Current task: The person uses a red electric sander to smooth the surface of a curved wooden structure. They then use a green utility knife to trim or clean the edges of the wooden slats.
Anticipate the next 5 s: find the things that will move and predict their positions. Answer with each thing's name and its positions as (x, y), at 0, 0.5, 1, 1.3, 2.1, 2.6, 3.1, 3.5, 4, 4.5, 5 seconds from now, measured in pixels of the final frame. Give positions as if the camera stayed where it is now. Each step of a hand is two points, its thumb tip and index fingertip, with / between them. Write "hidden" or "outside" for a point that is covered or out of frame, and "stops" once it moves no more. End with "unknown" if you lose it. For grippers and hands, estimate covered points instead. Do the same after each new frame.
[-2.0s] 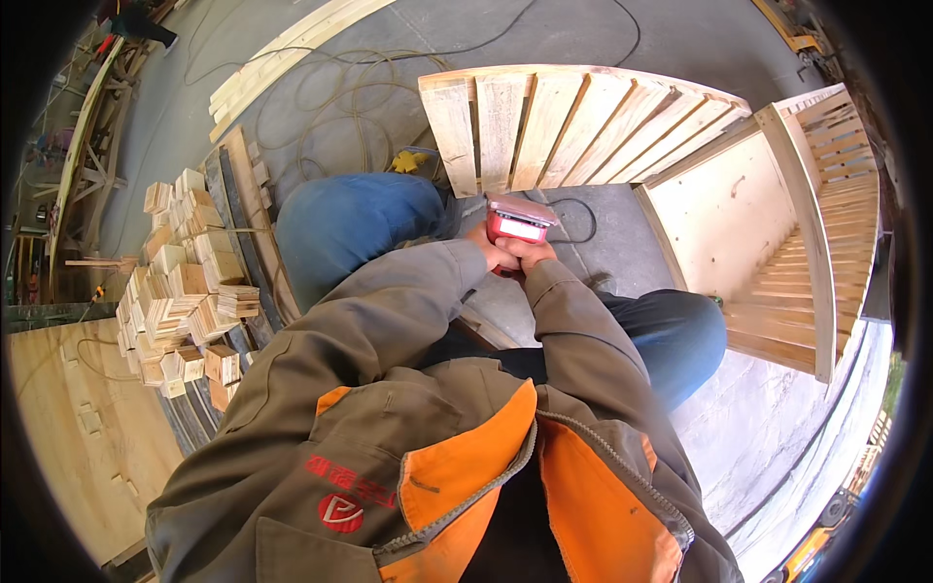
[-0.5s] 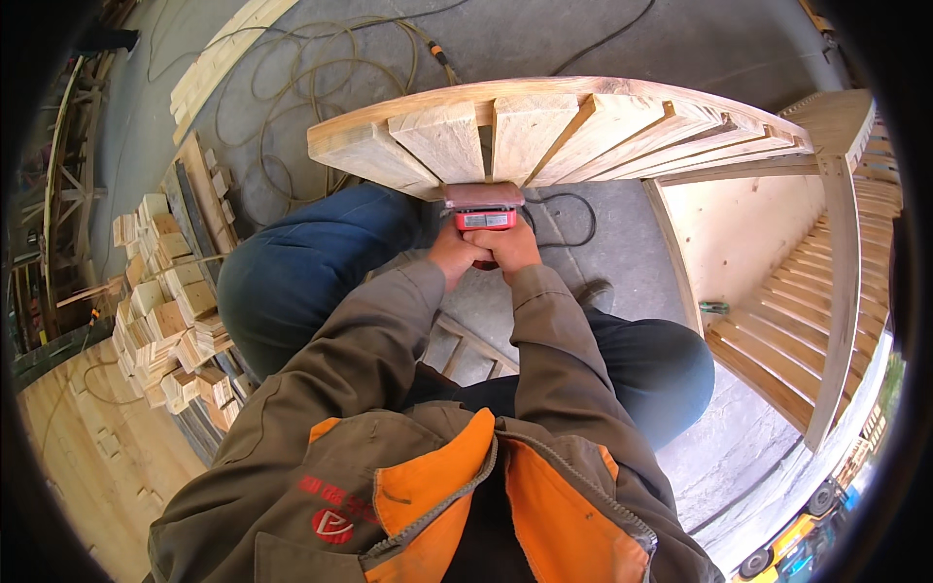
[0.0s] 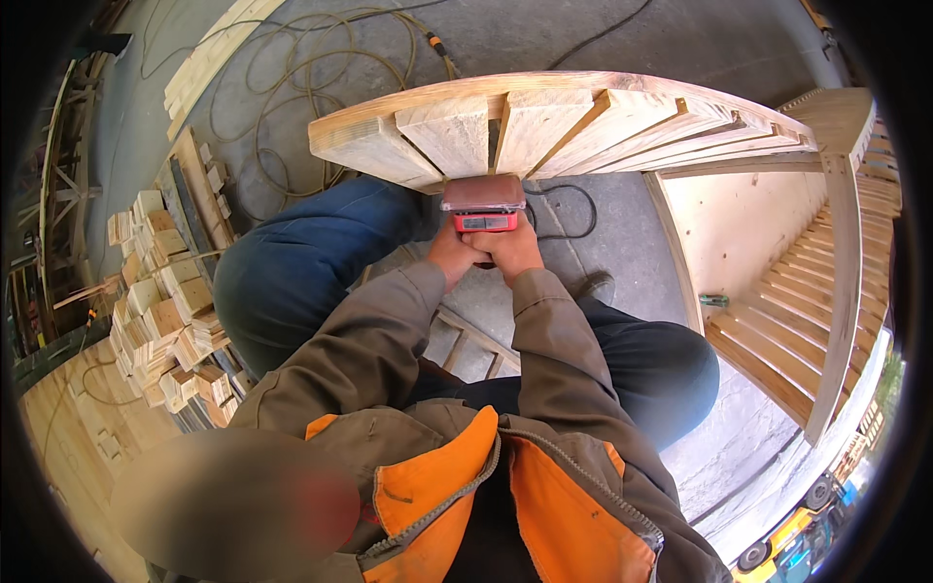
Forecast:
red electric sander: (484, 211) (481, 207) (477, 207) (480, 204) (471, 192) (485, 195) (488, 191) (475, 184) (480, 190) (491, 191) (494, 184)
left hand: (495, 255)/(486, 219) (492, 248)/(485, 219) (488, 244)/(491, 221) (490, 244)/(493, 224) (482, 242)/(478, 210) (494, 236)/(497, 217) (494, 234)/(494, 211) (480, 233)/(478, 199) (485, 233)/(483, 207) (499, 230)/(500, 212) (502, 236)/(503, 203)
right hand: (468, 235)/(484, 214) (468, 230)/(478, 212) (468, 227)/(477, 217) (470, 227)/(481, 214) (464, 224)/(483, 213) (478, 219)/(493, 210) (481, 221)/(495, 211) (472, 223)/(497, 206) (479, 223)/(496, 213) (485, 220)/(502, 212) (491, 227)/(512, 209)

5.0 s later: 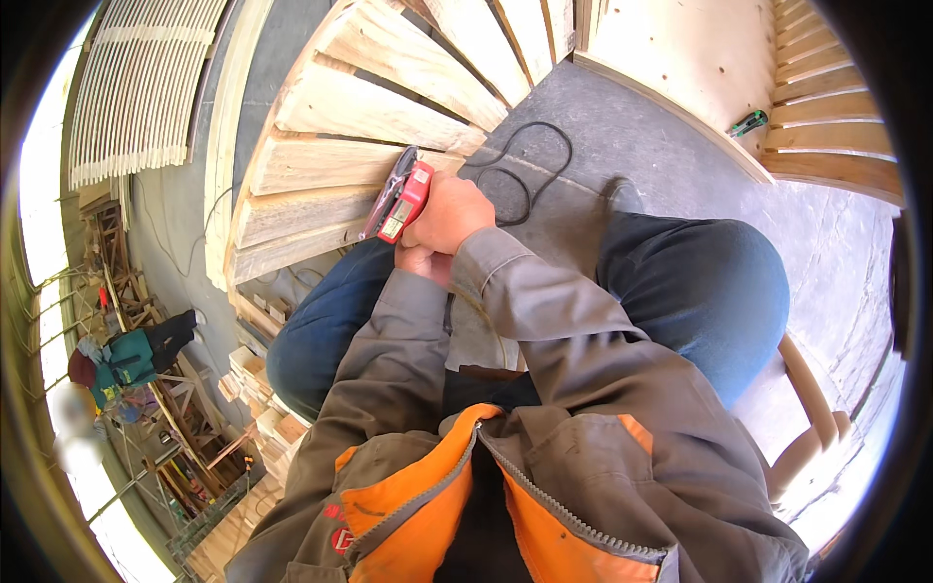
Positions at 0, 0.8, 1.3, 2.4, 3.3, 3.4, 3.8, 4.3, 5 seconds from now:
red electric sander: (401, 200) (434, 197) (448, 194) (462, 171) (470, 173) (475, 170) (442, 200) (445, 205) (421, 216)
left hand: (440, 232)/(434, 203) (465, 224)/(456, 203) (475, 217)/(473, 203) (492, 202)/(479, 183) (496, 196)/(495, 186) (500, 193)/(498, 182) (469, 229)/(462, 211) (471, 231)/(461, 214) (449, 246)/(439, 227)
right hand: (415, 236)/(434, 205) (440, 225)/(460, 200) (453, 216)/(469, 203) (457, 199)/(464, 179) (473, 194)/(483, 185) (475, 192)/(486, 183) (447, 221)/(467, 200) (448, 225)/(467, 205) (424, 240)/(446, 217)

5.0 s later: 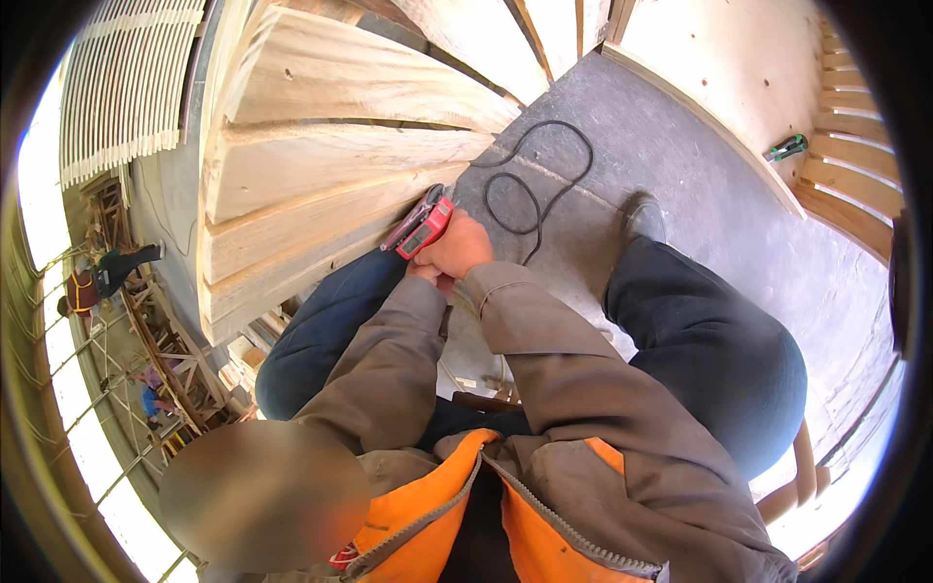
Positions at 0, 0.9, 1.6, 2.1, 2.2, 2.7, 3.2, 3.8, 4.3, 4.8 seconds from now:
red electric sander: (420, 224) (449, 206) (387, 230) (409, 222) (419, 221) (420, 217) (392, 223) (396, 225) (404, 220) (363, 225)
left hand: (450, 256)/(440, 232) (471, 236)/(465, 219) unknown
right hand: (422, 257)/(447, 228) (447, 233)/(468, 217) (394, 274)/(424, 231) (410, 260)/(437, 230) (417, 254)/(445, 227) (415, 241)/(421, 221) (394, 259)/(410, 228) (393, 262)/(420, 237) (400, 256)/(427, 233) (362, 267)/(395, 229)

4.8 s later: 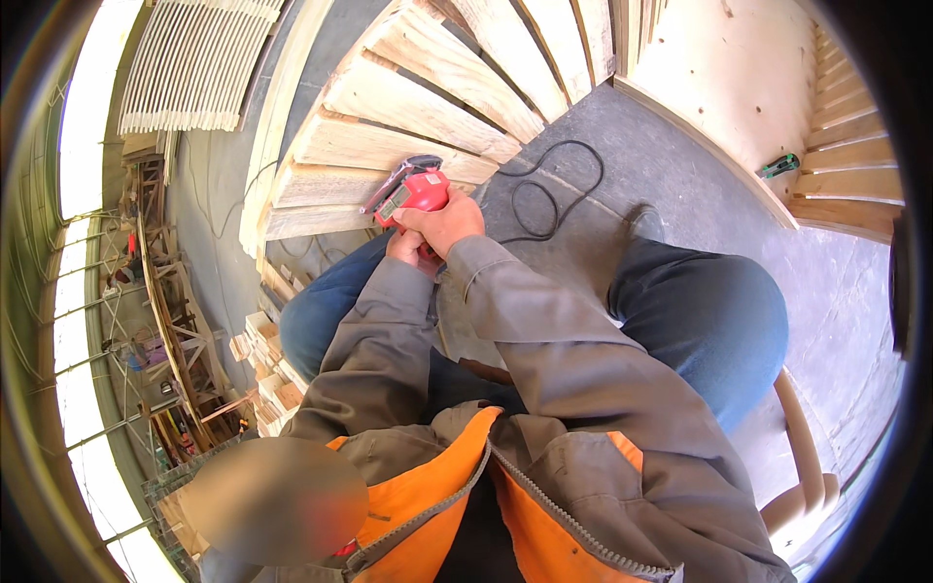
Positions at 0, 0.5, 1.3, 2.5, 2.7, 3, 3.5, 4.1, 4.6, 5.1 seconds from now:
red electric sander: (408, 191) (439, 195) (420, 195) (458, 190) (434, 193) (420, 190) (441, 190) (469, 191) (422, 193) (437, 195)
left hand: (420, 222)/(432, 205) (454, 225)/(457, 214) (435, 227)/(441, 211) (474, 216)/(477, 204) (453, 223)/(455, 209) (424, 215)/(445, 207) (456, 222)/(458, 207) (486, 212)/(490, 203) (436, 221)/(445, 207) (455, 226)/(456, 210)
right hand: (402, 216)/(433, 199) (435, 205)/(458, 203) (414, 210)/(441, 199) (452, 200)/(474, 198) (431, 207)/(456, 199) (415, 207)/(448, 197) (436, 204)/(461, 194) (465, 198)/(487, 196) (416, 212)/(448, 192) (432, 209)/(459, 194)

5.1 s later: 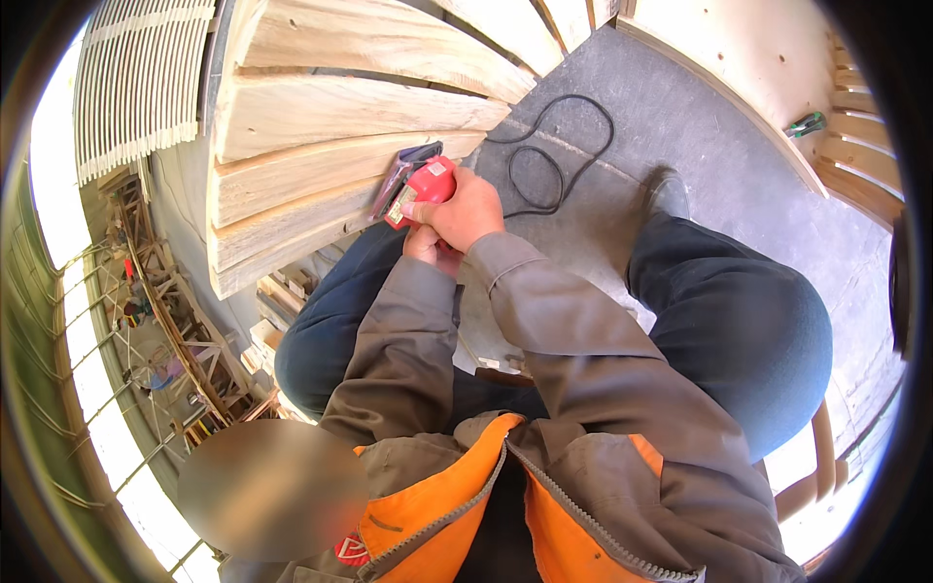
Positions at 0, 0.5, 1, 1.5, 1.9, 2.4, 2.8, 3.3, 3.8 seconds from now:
red electric sander: (417, 185) (450, 171) (414, 182) (419, 179) (449, 173) (439, 192) (431, 216) (457, 222) (483, 227)
left hand: (444, 218)/(443, 195) (474, 199)/(473, 179) (437, 211)/(442, 195) (446, 211)/(444, 189) (474, 198)/(475, 186) (478, 226)/(468, 198) (468, 265)/(465, 233) (442, 286)/(436, 259) (258, 250)/(234, 228)
right hand: (413, 209)/(444, 179) (444, 183)/(476, 172) (406, 208)/(440, 184) (415, 200)/(448, 180) (444, 187)/(471, 176) (435, 228)/(444, 206) (427, 249)/(442, 229) (445, 258)/(463, 238) (477, 266)/(494, 242)

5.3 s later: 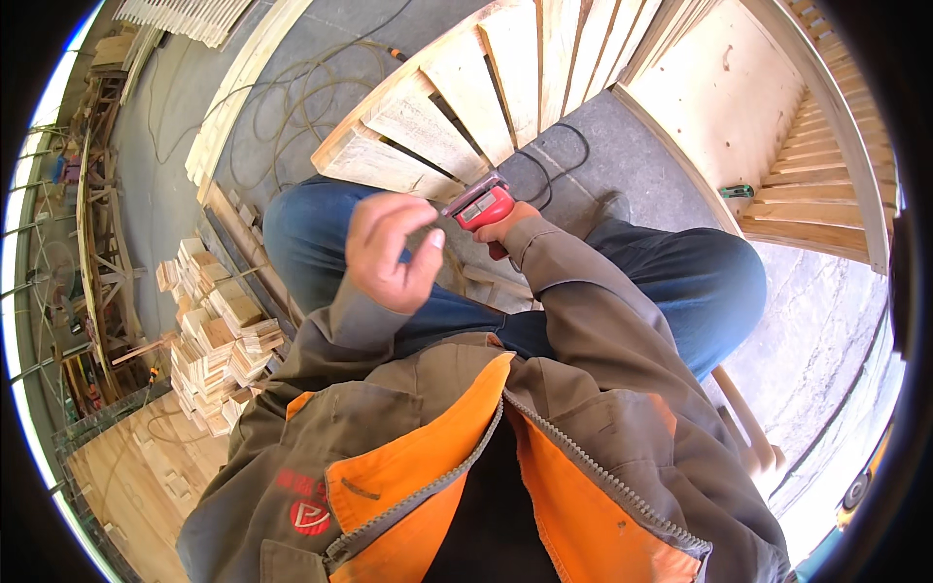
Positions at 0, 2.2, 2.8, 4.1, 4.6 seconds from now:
red electric sander: (481, 204) (463, 179) (444, 173) (475, 197) (477, 193)
left hand: (436, 231)/(429, 205) (472, 188)/(481, 198) (452, 185)/(463, 193) (488, 202)/(492, 207) (488, 200)/(492, 207)
right hand: (479, 236)/(488, 230) (468, 210)/(484, 206) (451, 212)/(465, 202) (478, 225)/(489, 216) (481, 223)/(491, 211)

